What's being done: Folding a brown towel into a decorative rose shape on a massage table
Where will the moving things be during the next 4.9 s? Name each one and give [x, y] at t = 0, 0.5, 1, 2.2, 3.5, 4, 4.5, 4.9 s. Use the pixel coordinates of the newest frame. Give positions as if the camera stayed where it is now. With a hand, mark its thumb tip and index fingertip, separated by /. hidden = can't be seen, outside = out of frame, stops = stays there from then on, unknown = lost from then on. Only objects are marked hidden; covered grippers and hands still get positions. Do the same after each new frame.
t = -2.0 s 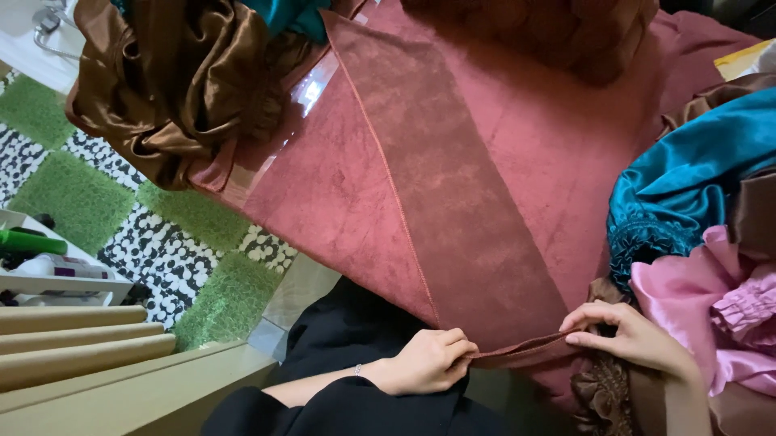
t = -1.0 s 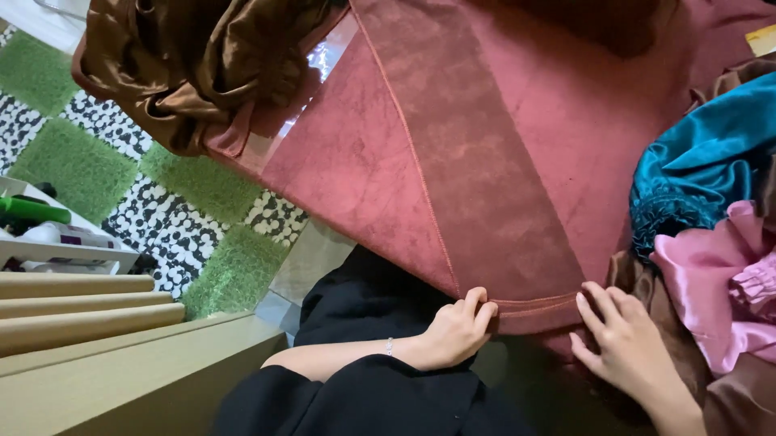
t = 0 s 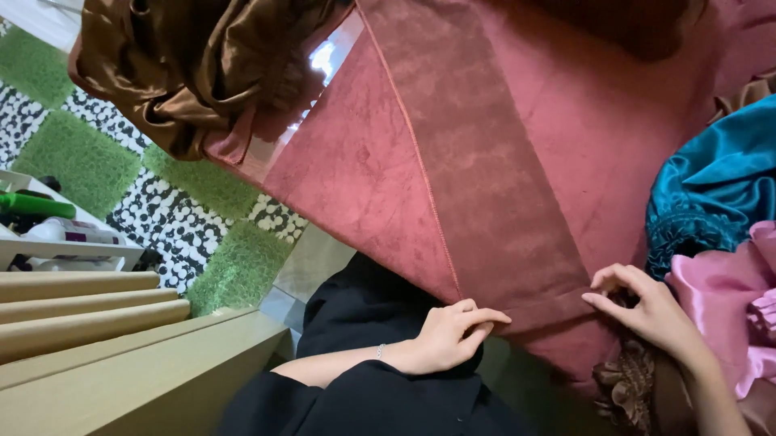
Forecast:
brown towel: [473, 157] [472, 156] [468, 153] [470, 144] [466, 136] [465, 136] [462, 119] [462, 110]
left hand: [489, 325]/[506, 319] [506, 324]/[524, 315] [511, 317]/[519, 307] [522, 311]/[518, 284] [507, 278]/[486, 250] [488, 273]/[498, 263] [491, 259]/[482, 230] [480, 232]/[479, 223]
right hand: [588, 302]/[595, 294] [593, 319]/[585, 293] [595, 310]/[573, 292] [577, 304]/[576, 270] [577, 247]/[573, 238] [574, 258]/[562, 236] [570, 232]/[552, 215] [558, 211]/[563, 205]

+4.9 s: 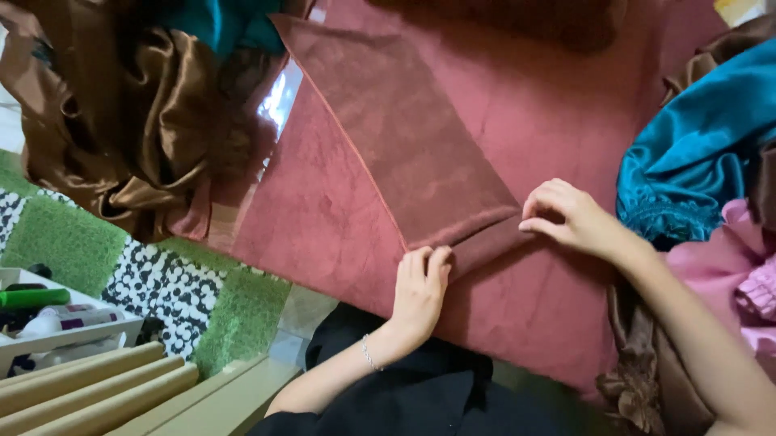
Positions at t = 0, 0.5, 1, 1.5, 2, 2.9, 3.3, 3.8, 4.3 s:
brown towel: [406, 145] [403, 144] [407, 159] [409, 155] [408, 152] [395, 150] [399, 152] [405, 163] [407, 165]
left hand: [449, 263]/[446, 255] [455, 267]/[443, 247] [449, 281]/[446, 259] [441, 260]/[435, 247] [485, 259]/[476, 219] [474, 262]/[475, 215] [472, 261]/[463, 210] [468, 271]/[466, 225] [469, 275]/[460, 234]
right hand: [522, 226]/[526, 219] [520, 240]/[517, 220] [526, 255]/[519, 238] [525, 231]/[517, 214] [519, 224]/[517, 207] [480, 230]/[473, 208] [479, 248]/[466, 210] [490, 258]/[472, 226] [477, 269]/[461, 228]

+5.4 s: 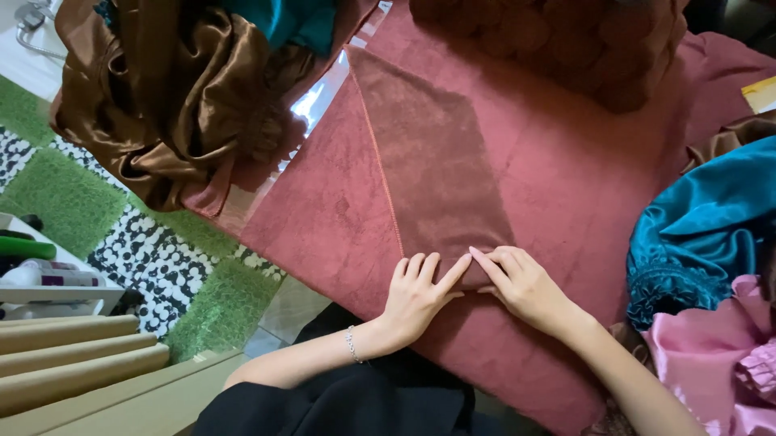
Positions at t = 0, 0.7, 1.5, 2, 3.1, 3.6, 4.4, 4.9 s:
brown towel: [432, 182] [432, 180] [436, 194] [435, 193] [436, 194] [431, 186] [432, 203] [435, 197]
left hand: [460, 294]/[466, 256] [468, 283]/[466, 257] [451, 311]/[460, 279] [458, 305]/[450, 272] [460, 296]/[447, 252] [464, 279]/[440, 251] [453, 294]/[433, 262] [458, 261]/[431, 235]
right hand: [477, 288]/[475, 253] [482, 277]/[479, 255] [480, 304]/[476, 278] [468, 300]/[467, 273] [462, 289]/[461, 262] [453, 278]/[456, 247] [446, 280]/[453, 252] [434, 307]/[454, 255]

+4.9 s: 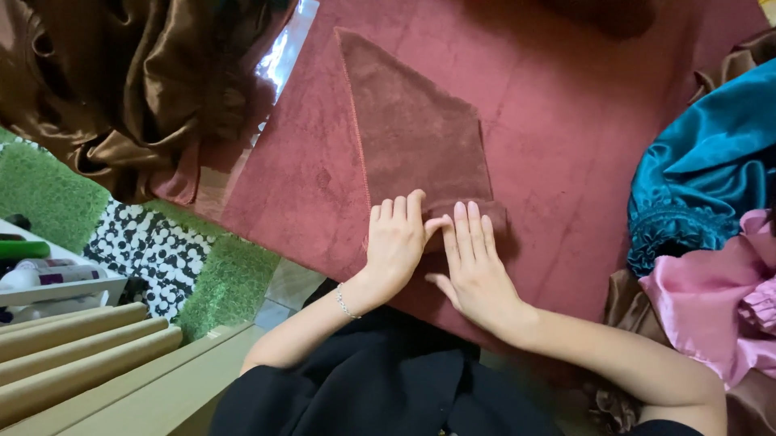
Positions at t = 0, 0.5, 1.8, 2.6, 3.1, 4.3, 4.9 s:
brown towel: [420, 157] [419, 161] [419, 163] [419, 160] [418, 159] [418, 186] [415, 180]
left hand: [450, 224]/[419, 198] [465, 241]/[437, 202] [474, 242]/[460, 197] [462, 246]/[452, 200] [461, 246]/[448, 196] [435, 280]/[426, 214] [442, 269]/[427, 214]
right hand: [428, 272]/[445, 219] [498, 229]/[514, 199] [502, 214]/[507, 214] [504, 208]/[504, 207] [478, 232]/[480, 206] [458, 263]/[450, 222] [454, 247]/[465, 195]

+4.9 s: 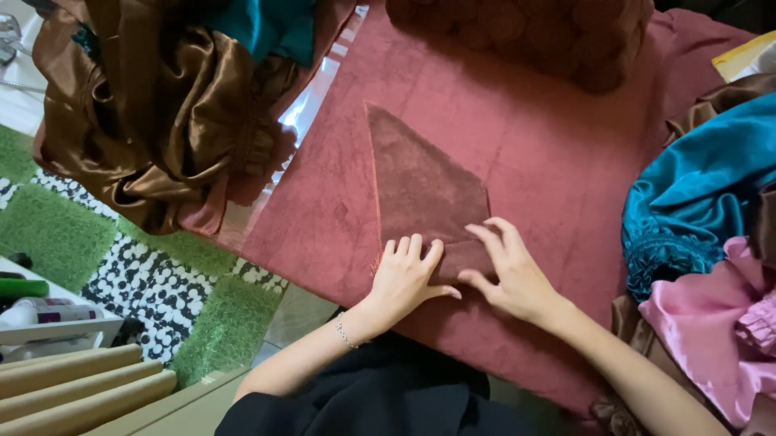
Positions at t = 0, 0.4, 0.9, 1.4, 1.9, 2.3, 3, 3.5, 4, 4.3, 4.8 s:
brown towel: [427, 212] [430, 209] [428, 211] [427, 210] [424, 201] stops
left hand: [452, 296]/[438, 243] [458, 292]/[439, 242] [450, 292]/[444, 242] [441, 284]/[435, 231] [436, 276]/[427, 222] [430, 268]/[425, 219] [373, 213]/[376, 183] [409, 225]/[400, 187] [399, 224]/[401, 182] [387, 222]/[383, 193] [389, 236]/[390, 209]
right hand: [464, 273]/[473, 225] [492, 252]/[495, 216] [501, 248]/[487, 219] [442, 278]/[445, 237] [439, 247]/[447, 211] [421, 263]/[433, 218] [423, 253]/[433, 213] [456, 231]/[453, 208] [465, 221]/[472, 190] [461, 222]/[468, 206] [461, 228]/[473, 203]

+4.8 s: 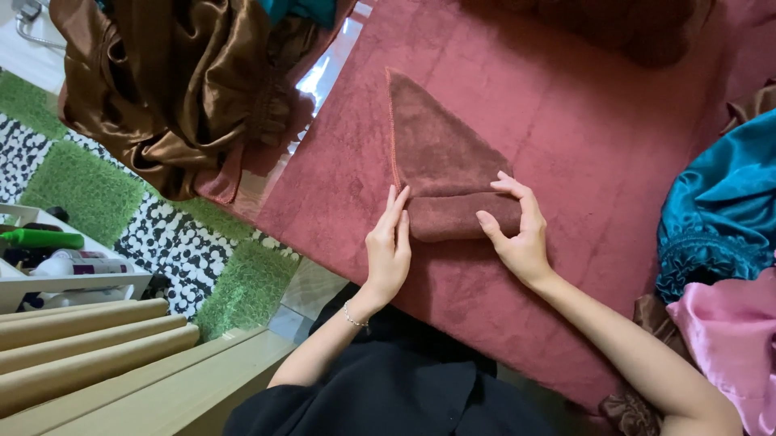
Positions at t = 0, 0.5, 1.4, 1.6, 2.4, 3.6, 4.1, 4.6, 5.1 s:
brown towel: [449, 178] [444, 176] [446, 170] [447, 172] [446, 213] [444, 194] [443, 190] [442, 201] [443, 211]
left hand: [404, 215]/[406, 187] [391, 216]/[406, 194] [453, 232]/[455, 181] [449, 228]/[454, 183] [445, 280]/[453, 225] [465, 264]/[453, 218] [464, 262]/[458, 209] [453, 263]/[460, 199] [467, 235]/[461, 196]
right hand: [480, 211]/[496, 186] [476, 227]/[485, 192] [462, 236]/[467, 185] [466, 222]/[468, 186] [454, 283]/[463, 227] [453, 255]/[469, 212] [451, 254]/[467, 210] [444, 252]/[461, 211] [448, 249]/[464, 218]

